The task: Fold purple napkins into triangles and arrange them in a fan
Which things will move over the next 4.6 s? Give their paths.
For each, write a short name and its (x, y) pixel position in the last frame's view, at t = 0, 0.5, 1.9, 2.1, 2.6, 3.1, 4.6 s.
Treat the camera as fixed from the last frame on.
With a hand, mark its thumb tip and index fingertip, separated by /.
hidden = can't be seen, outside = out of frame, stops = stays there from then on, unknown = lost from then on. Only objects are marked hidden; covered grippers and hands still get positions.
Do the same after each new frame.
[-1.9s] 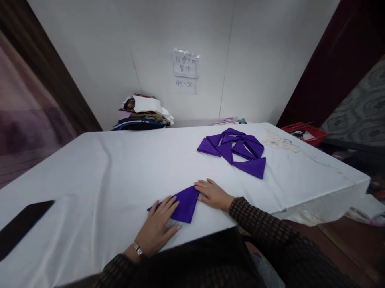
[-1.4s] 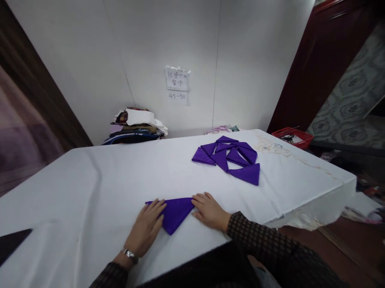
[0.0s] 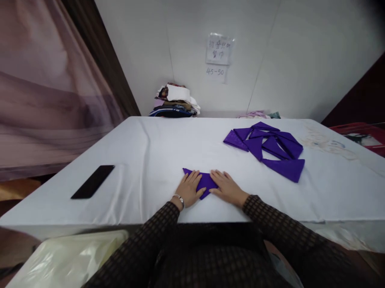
purple triangular napkin: (205, 182) (204, 182) (213, 178) (213, 178) (212, 178) (212, 177) (213, 167)
left hand: (204, 189)/(203, 176) (193, 176)/(196, 171) (185, 180)/(190, 180) (186, 179)/(191, 180) (190, 175)/(191, 175) (217, 191)/(213, 174) (209, 168)/(206, 160)
right hand: (209, 191)/(209, 175) (217, 191)/(214, 176) (230, 173)/(220, 166) (230, 174)/(220, 166) (230, 173)/(219, 166) (232, 171)/(222, 162) (230, 169)/(229, 169)

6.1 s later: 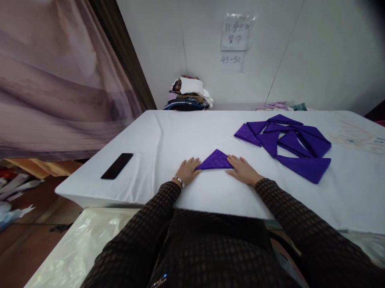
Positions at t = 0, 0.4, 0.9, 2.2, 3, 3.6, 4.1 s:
left hand: (201, 170)/(202, 162) (201, 170)/(201, 166) (195, 170)/(198, 168) (216, 155)/(220, 151) unknown
right hand: (227, 171)/(225, 158) (227, 171)/(226, 158) (227, 171)/(226, 158) (225, 171)/(224, 157) (226, 171)/(224, 159) (224, 170)/(223, 158) (210, 168)/(211, 156)

